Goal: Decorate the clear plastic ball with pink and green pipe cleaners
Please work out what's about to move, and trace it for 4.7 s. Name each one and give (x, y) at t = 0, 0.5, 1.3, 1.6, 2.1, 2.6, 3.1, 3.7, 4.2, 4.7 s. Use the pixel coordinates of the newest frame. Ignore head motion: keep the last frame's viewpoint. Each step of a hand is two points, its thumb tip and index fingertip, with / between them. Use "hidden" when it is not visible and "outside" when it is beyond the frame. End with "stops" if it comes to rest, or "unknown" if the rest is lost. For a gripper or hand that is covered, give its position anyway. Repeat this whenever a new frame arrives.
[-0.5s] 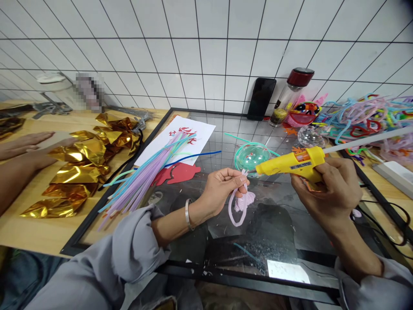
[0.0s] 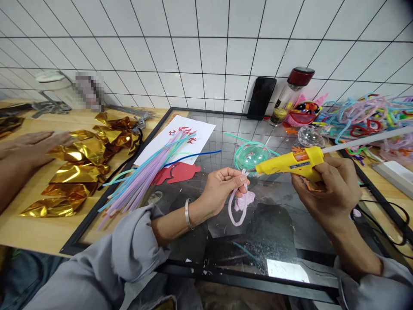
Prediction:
yellow hot glue gun: (299, 162) (300, 162) (306, 161) (307, 161) (312, 163) stops
pink pipe cleaner loop: (237, 201) (237, 201) (241, 209) (244, 210) (245, 204) (250, 201) stops
left hand: (250, 178)/(244, 182) (251, 177)/(243, 181) (256, 185)/(248, 189) (260, 188)/(251, 190) (261, 185)/(251, 185) (261, 185)/(254, 180) (258, 181)/(254, 185) (259, 183)/(256, 194) (262, 184)/(258, 191) (261, 183)/(254, 193)

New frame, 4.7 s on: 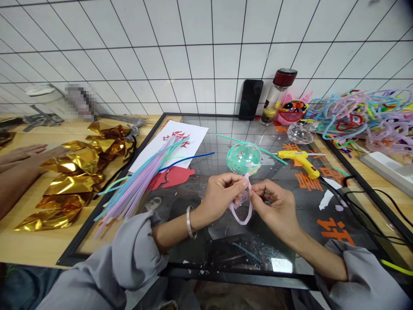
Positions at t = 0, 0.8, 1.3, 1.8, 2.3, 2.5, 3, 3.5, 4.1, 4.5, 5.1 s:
pink pipe cleaner loop: (242, 201) (243, 214) (243, 215) (242, 215) (242, 215) (242, 215) (237, 212) (251, 170) (255, 173) (252, 171) (250, 171)
left hand: (251, 181)/(245, 191) (254, 196)/(246, 205) (252, 198)/(245, 207) (251, 199)/(245, 207) (251, 198)/(244, 206) (251, 198)/(244, 206) (256, 196)/(249, 202) (237, 173)/(226, 165) (237, 175)/(235, 171) (236, 172)/(235, 169) (232, 168)/(225, 165)
right hand: (249, 192)/(249, 198) (253, 191)/(253, 195) (254, 193)/(252, 196) (255, 196)/(251, 196) (259, 191)/(261, 195) (261, 188)/(269, 199) (259, 188)/(260, 194) (279, 166)/(279, 170) (278, 167)/(278, 175) (275, 165)/(276, 172) (273, 165)/(273, 170)

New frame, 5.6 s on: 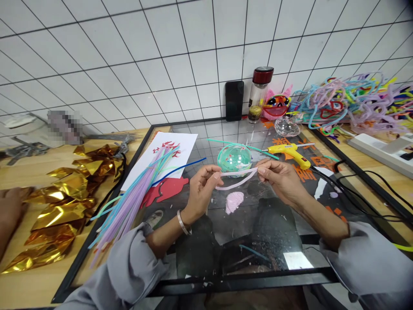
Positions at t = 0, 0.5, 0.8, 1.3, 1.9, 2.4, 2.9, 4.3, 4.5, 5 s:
pink pipe cleaner loop: (237, 178) (239, 182) (235, 187) (233, 189) (231, 189) (232, 190) (231, 188) (230, 190) stops
left hand: (219, 173)/(220, 172) (244, 184)/(244, 179) (245, 185)/(243, 187) (242, 185)/(242, 190) (242, 185)/(241, 189) (241, 185)/(241, 190) (240, 184)/(240, 188) (238, 186)/(239, 192) stops
right hand: (257, 170)/(262, 177) (250, 179)/(250, 183) (248, 183)/(247, 187) (247, 184)/(244, 187) (247, 186)/(239, 186) (248, 185)/(241, 185) (247, 186)/(239, 184) (249, 187)/(240, 185) (247, 188)/(240, 185) (249, 195)/(238, 182)

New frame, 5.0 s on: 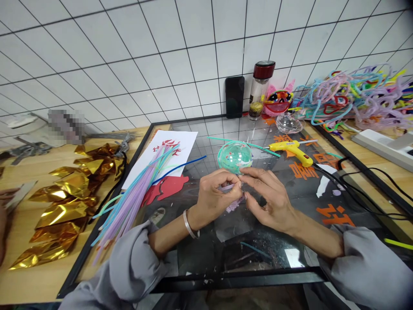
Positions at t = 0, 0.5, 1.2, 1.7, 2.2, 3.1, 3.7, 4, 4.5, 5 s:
pink pipe cleaner loop: (228, 187) (233, 179) (234, 181) (241, 182) (237, 188) (226, 176) (227, 178) (229, 181) (231, 182) (231, 174)
left hand: (237, 183)/(238, 189) (240, 181)/(242, 178) (241, 182)/(241, 188) (246, 182)/(247, 186) (256, 154)/(250, 134) (238, 158)/(240, 149) (237, 155)/(241, 148) (244, 162)/(242, 150) (246, 172)/(243, 149) (235, 178)/(243, 144)
right hand: (249, 193)/(238, 180) (251, 190)/(237, 176) (252, 186)/(245, 171) (253, 180)/(250, 182) (260, 168)/(261, 174) (247, 159)/(247, 163) (246, 160)/(248, 163) (246, 160)/(248, 163) (246, 159)/(253, 156) (247, 158)/(253, 154)

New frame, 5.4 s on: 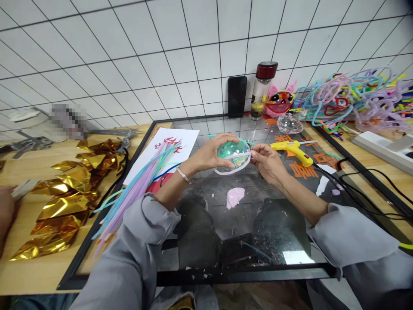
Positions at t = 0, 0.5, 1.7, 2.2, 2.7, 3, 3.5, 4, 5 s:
left hand: (239, 170)/(242, 143) (239, 163)/(241, 140) (231, 168)/(240, 138) (230, 167)/(221, 151) (229, 166)/(217, 161) (228, 164)/(220, 160) (226, 160)/(220, 159) (224, 155)/(219, 154) (227, 158)/(223, 156)
right hand: (250, 153)/(255, 151) (251, 152)/(253, 151) (244, 161)/(253, 153) (247, 158)/(253, 151) (244, 163)/(253, 152) (245, 162)/(254, 151) (246, 161)/(254, 151) (249, 156)/(253, 152) (252, 154)/(256, 151)

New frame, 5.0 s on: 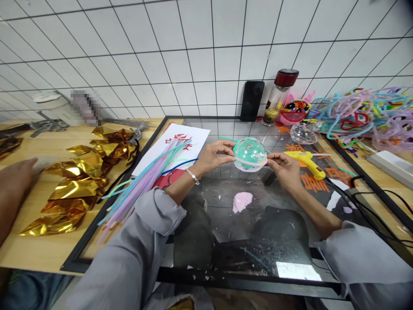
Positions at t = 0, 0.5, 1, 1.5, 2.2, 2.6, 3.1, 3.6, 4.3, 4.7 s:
left hand: (238, 161)/(234, 158) (234, 158)/(232, 160) (232, 158)/(231, 161) (231, 156)/(230, 159) (227, 164)/(228, 166) (227, 164)/(228, 166) (230, 165)/(230, 164) (228, 161)/(229, 164) stops

